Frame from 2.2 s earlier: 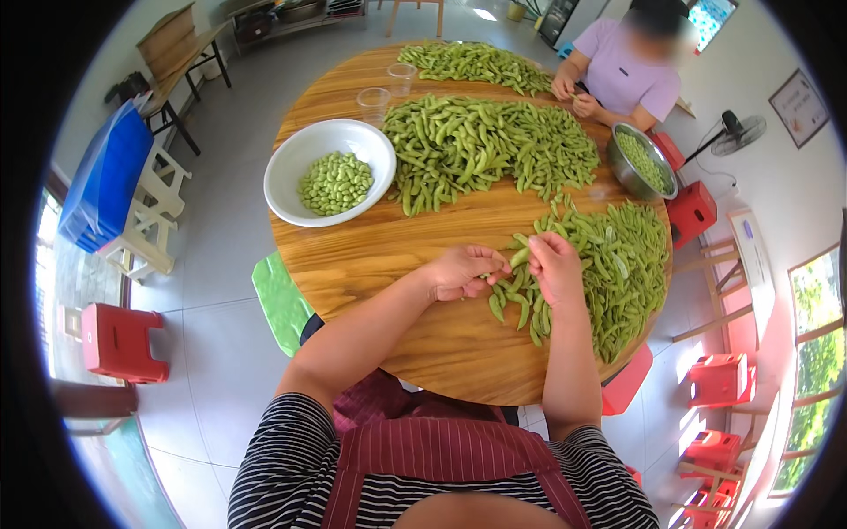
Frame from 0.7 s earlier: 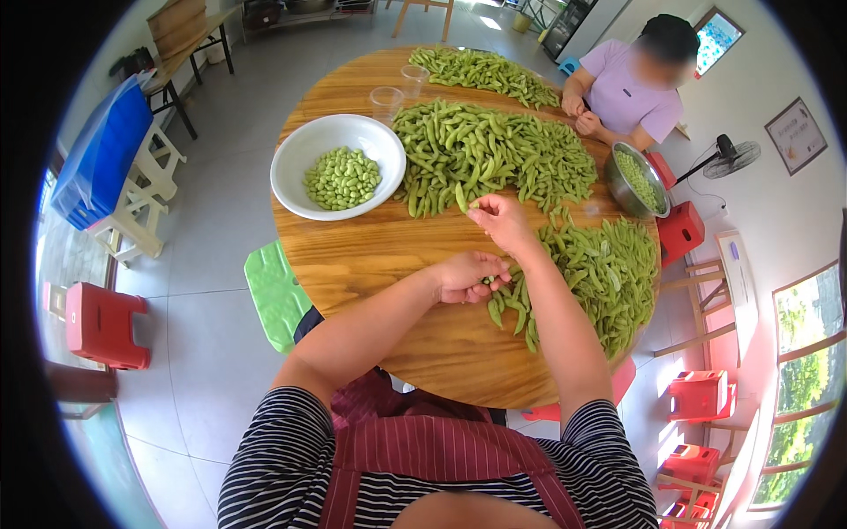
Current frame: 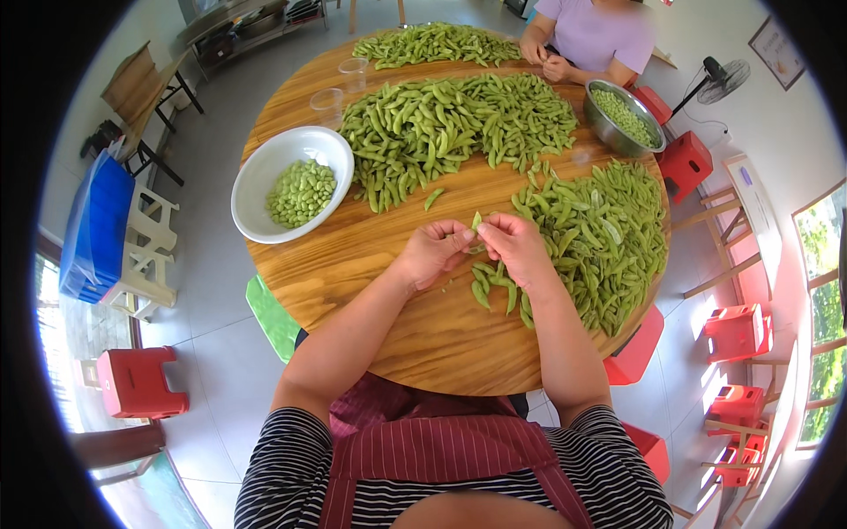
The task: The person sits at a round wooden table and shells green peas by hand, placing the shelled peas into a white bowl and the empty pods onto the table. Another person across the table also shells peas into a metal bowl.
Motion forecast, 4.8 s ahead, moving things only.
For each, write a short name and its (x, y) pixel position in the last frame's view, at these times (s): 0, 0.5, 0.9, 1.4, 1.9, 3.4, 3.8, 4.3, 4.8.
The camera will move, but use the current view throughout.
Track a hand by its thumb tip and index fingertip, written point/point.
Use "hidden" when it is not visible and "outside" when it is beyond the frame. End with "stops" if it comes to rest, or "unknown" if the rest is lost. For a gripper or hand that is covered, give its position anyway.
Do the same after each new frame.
green pea pod: (476, 224) (474, 228) (475, 229) (472, 238) (495, 224) hidden hidden hidden hidden
green pea pod: (433, 198) (433, 198) (433, 198) (433, 198) (433, 198) (472, 217) (474, 221) (476, 232) (489, 218)
right hand: (483, 229)/(479, 233) (480, 236)/(479, 238) (478, 238)/(477, 242) (480, 244)/(482, 246) (509, 219)/(499, 218) (474, 230)/(471, 233) (477, 237)/(478, 241) (487, 242)/(488, 243) (489, 204)/(485, 202)

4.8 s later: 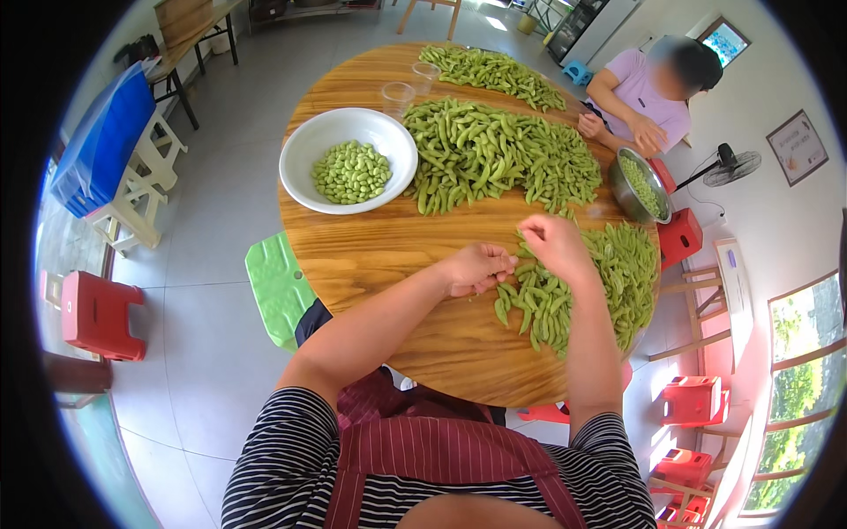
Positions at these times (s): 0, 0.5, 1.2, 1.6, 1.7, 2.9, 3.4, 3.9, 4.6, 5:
green pea pod: hidden hidden (496, 210) (511, 254) (511, 246) (511, 251) (509, 255) (511, 254) (514, 249) (548, 248)
left hand: (514, 260)/(508, 271) (511, 263)/(510, 266) (503, 246)/(507, 253) (502, 246)/(509, 264) (502, 248)/(506, 262) (505, 262)/(502, 268) (505, 257)/(500, 269) (501, 249)/(500, 267) (501, 255)/(506, 265) (442, 152)/(445, 176)
right hand: (528, 235)/(524, 233) (446, 201)/(452, 203) (498, 217)/(493, 211) (522, 253)/(512, 250) (521, 252)/(511, 251) (514, 261)/(510, 261) (509, 266)/(507, 266) (512, 258)/(505, 265) (541, 238)/(532, 248) (554, 235)/(544, 237)

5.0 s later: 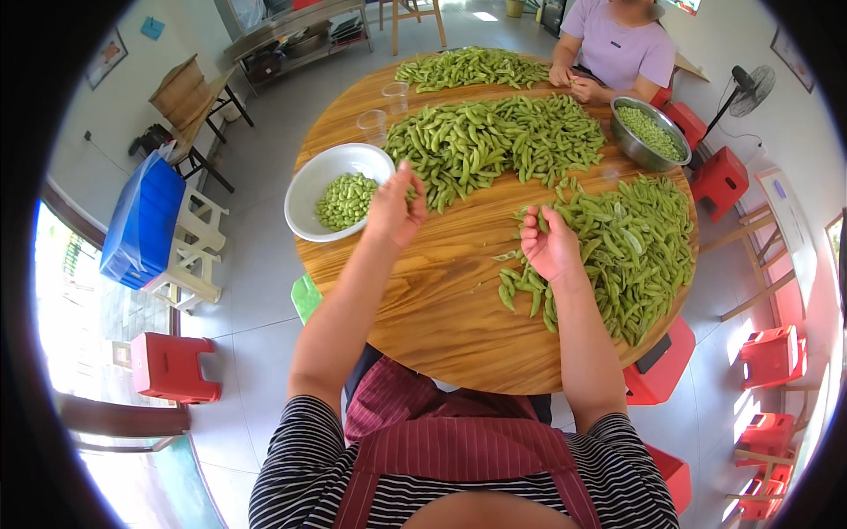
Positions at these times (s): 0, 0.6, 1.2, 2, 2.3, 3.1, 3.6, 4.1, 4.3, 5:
green pea pod: (543, 222) (525, 224) (515, 226) (494, 229) (502, 242) (502, 247) (498, 245) (497, 250) (496, 250) hidden
left hand: (404, 164)/(412, 185) (352, 158)/(339, 157) (348, 159)/(335, 173) (487, 233)/(491, 232) (494, 241)/(490, 245) (496, 248)/(489, 251) (489, 236)/(490, 253) (492, 235)/(495, 252) (493, 237)/(495, 250) (513, 246)/(517, 253)
right hand: (545, 208)/(535, 213) (532, 211)/(523, 212) (525, 212)/(520, 214) (502, 229)/(496, 230) (500, 235)/(498, 237) (504, 239)/(501, 241) (500, 244)/(499, 246) (505, 244)/(504, 246) (504, 245)/(504, 248) (486, 214)/(476, 213)

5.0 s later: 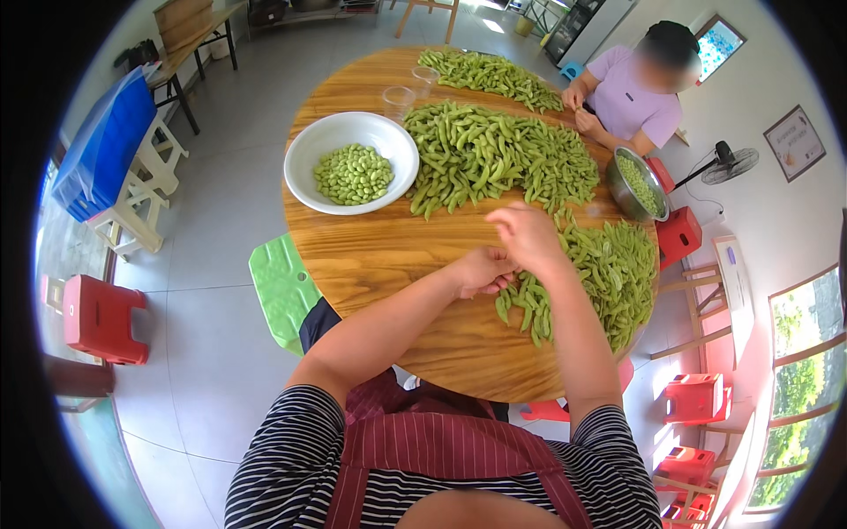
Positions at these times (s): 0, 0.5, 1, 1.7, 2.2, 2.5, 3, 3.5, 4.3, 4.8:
green pea pod: hidden (450, 202) (518, 256) (510, 251) (510, 253) (510, 256) (508, 253) (507, 252) (510, 264) hidden
left hand: (514, 261)/(516, 268) (511, 256)/(512, 262) (506, 251)/(512, 264) (504, 262)/(501, 264) (508, 256)/(505, 266) (507, 251)/(505, 267) (505, 250)/(504, 266) (501, 249)/(503, 263) (505, 267)/(507, 273) (521, 276)/(522, 282)
right hand: (503, 225)/(491, 222) (459, 203)/(453, 197) (527, 256)/(518, 248) (517, 260)/(513, 259) (512, 262)/(510, 262) (511, 262)/(509, 264) (508, 262)/(507, 265) (509, 258)/(508, 260) (521, 261)/(522, 260) (493, 218)/(490, 215)

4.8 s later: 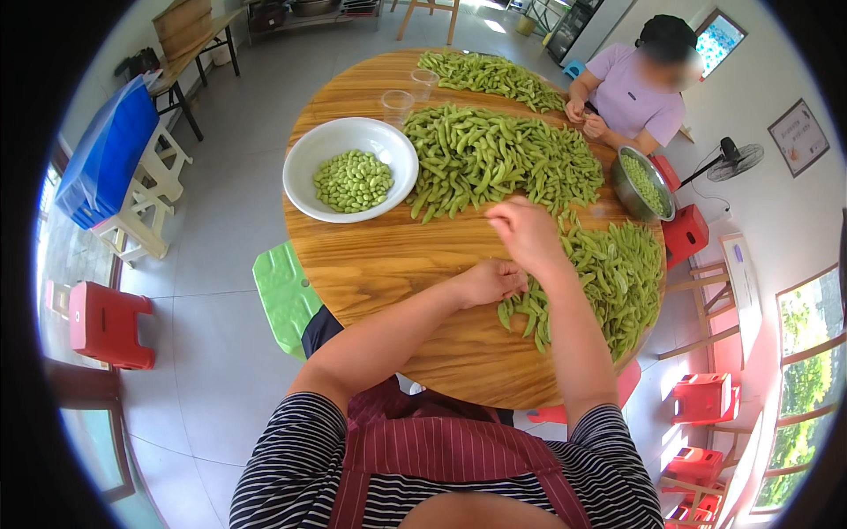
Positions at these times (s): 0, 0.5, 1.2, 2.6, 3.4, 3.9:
green pea pod: hidden (457, 208) (517, 257) (506, 270) (506, 262) (531, 270)
left hand: (525, 281)/(526, 286) (517, 262)/(518, 265) (510, 264)/(506, 267) (507, 256)/(509, 270) (505, 267)/(511, 271) (513, 293)/(533, 284)
right hand: (495, 222)/(492, 220) (462, 208)/(458, 203) (527, 261)/(520, 262) (516, 270)/(515, 272) (517, 268)/(522, 265) (550, 269)/(546, 261)

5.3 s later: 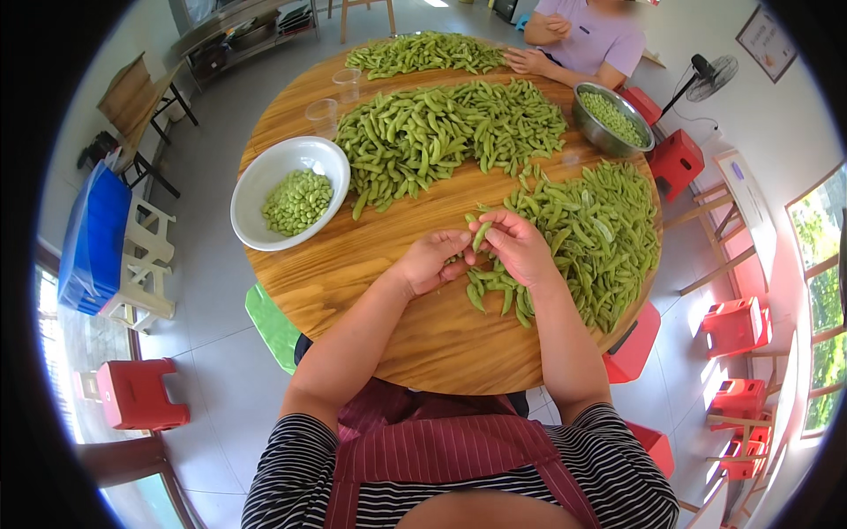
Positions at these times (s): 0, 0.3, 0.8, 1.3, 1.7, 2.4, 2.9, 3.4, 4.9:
green pea pod: (480, 235) (472, 225) (475, 232) (472, 236) (473, 242) (472, 237) (476, 248) (493, 252) hidden
left hand: (466, 235)/(476, 245) (466, 237)/(465, 241) (468, 248)/(462, 249) (469, 238)/(472, 250) (465, 232)/(471, 254) (463, 237)/(471, 251) (472, 258)/(482, 261) (470, 252)/(480, 249) (477, 235)/(486, 242)
right hand: (492, 230)/(483, 219) (483, 233)/(478, 228) (480, 238)/(478, 240) (477, 241)/(476, 246) (476, 245)/(477, 247) (477, 245)/(479, 246) (483, 245)/(479, 236) (505, 241)/(501, 238) (429, 191)/(427, 187)

